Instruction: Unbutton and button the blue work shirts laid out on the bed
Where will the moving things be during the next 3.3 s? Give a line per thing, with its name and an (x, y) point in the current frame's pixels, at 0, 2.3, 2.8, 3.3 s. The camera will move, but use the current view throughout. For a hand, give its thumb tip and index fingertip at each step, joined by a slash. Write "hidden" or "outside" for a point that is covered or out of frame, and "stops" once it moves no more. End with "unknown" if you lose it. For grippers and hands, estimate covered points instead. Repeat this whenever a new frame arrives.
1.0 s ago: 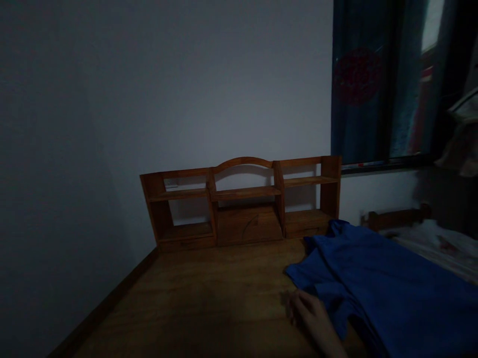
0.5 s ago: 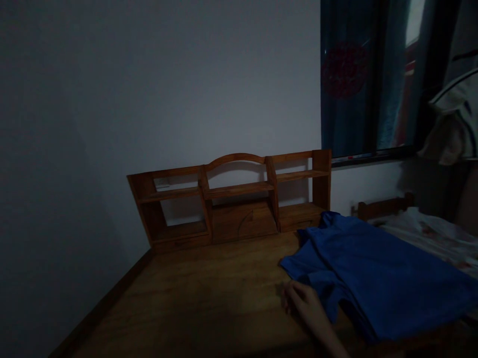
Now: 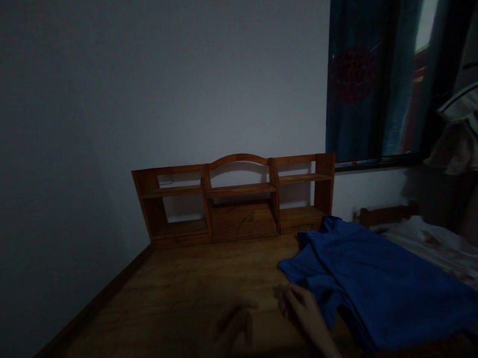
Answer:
blue work shirt with neon stripe: (373, 275) hidden (262, 235) (230, 186)

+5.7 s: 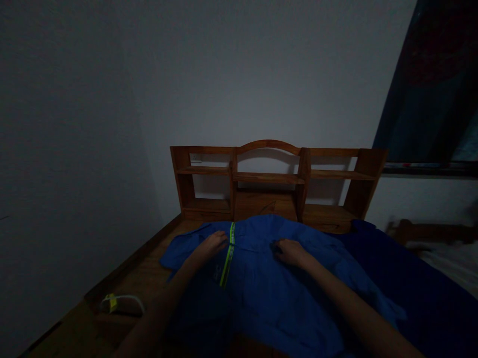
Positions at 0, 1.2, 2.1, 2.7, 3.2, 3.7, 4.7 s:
left hand: (226, 244)/(229, 244) (225, 244)/(228, 242) (226, 245)/(231, 241) (228, 244)/(232, 238) (253, 244)/(254, 243) (255, 243)/(257, 245) (254, 242)/(258, 241)
right hand: (277, 253)/(275, 249) (233, 245)/(233, 246) (235, 242)/(233, 242) (255, 227)/(252, 223) (261, 249)/(259, 241) (262, 244)/(257, 242) (263, 243)/(257, 241)

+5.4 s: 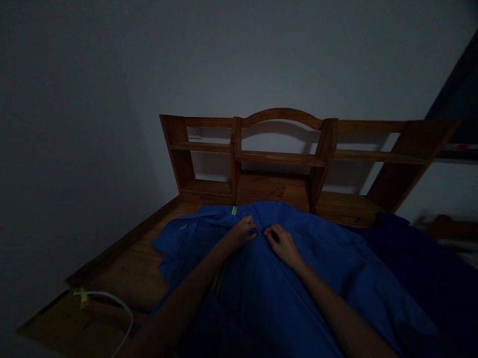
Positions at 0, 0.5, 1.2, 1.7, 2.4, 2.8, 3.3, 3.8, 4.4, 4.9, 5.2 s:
right hand: (269, 233)/(265, 234) (266, 239)/(262, 235) (269, 234)/(264, 233) (268, 235)/(265, 234) (270, 234)/(266, 234) (270, 233)/(267, 228) (271, 232)/(270, 221) (275, 231)/(272, 223) stops

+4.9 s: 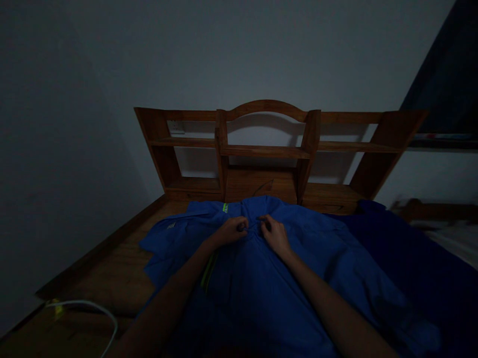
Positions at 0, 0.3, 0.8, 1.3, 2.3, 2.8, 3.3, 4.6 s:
blue work shirt with neon stripe: (258, 271) (258, 271) (252, 264) (252, 264) (253, 267) stops
left hand: (244, 232)/(248, 230) (248, 228)/(250, 226) (230, 211)/(235, 206) (250, 230)/(259, 225) (254, 226)/(257, 225) (253, 227)/(256, 228) stops
right hand: (264, 224)/(260, 218) (265, 222)/(259, 218) (265, 227)/(262, 219) (266, 230)/(260, 227) (266, 229)/(260, 228) (264, 230)/(259, 227) (266, 225)/(263, 226) (265, 226)/(264, 218)

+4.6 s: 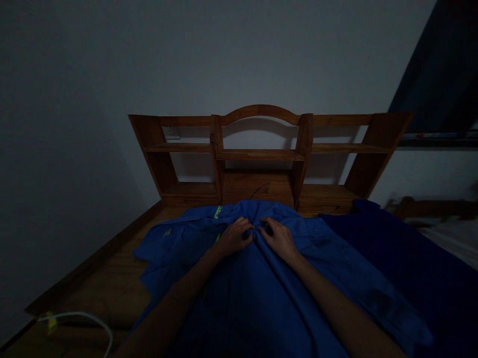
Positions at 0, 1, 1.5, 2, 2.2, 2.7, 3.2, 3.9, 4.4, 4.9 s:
left hand: (251, 235)/(257, 230) (252, 227)/(253, 231) (241, 216)/(242, 220) (232, 214)/(235, 207) (247, 222)/(251, 213) (253, 232)/(258, 229) (252, 232)/(256, 228) (251, 232)/(256, 229) (254, 236)/(258, 233) (255, 233)/(260, 230)
right hand: (262, 229)/(261, 222) (262, 228)/(260, 225) (261, 229)/(259, 222) (268, 230)/(266, 222) (266, 232)/(263, 223) (267, 234)/(261, 229) (266, 236)/(260, 230) (264, 239)/(257, 233) (262, 240)/(258, 235) (264, 235)/(261, 235)

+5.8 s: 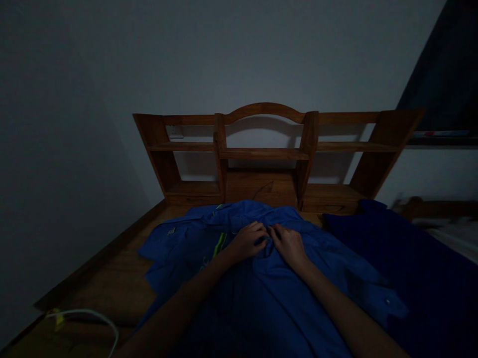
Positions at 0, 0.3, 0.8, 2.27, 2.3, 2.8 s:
left hand: (266, 242)/(271, 239) (259, 233)/(263, 231) (262, 237)/(265, 236) (261, 234)/(267, 232) (261, 234)/(267, 232) (260, 227)/(262, 230)

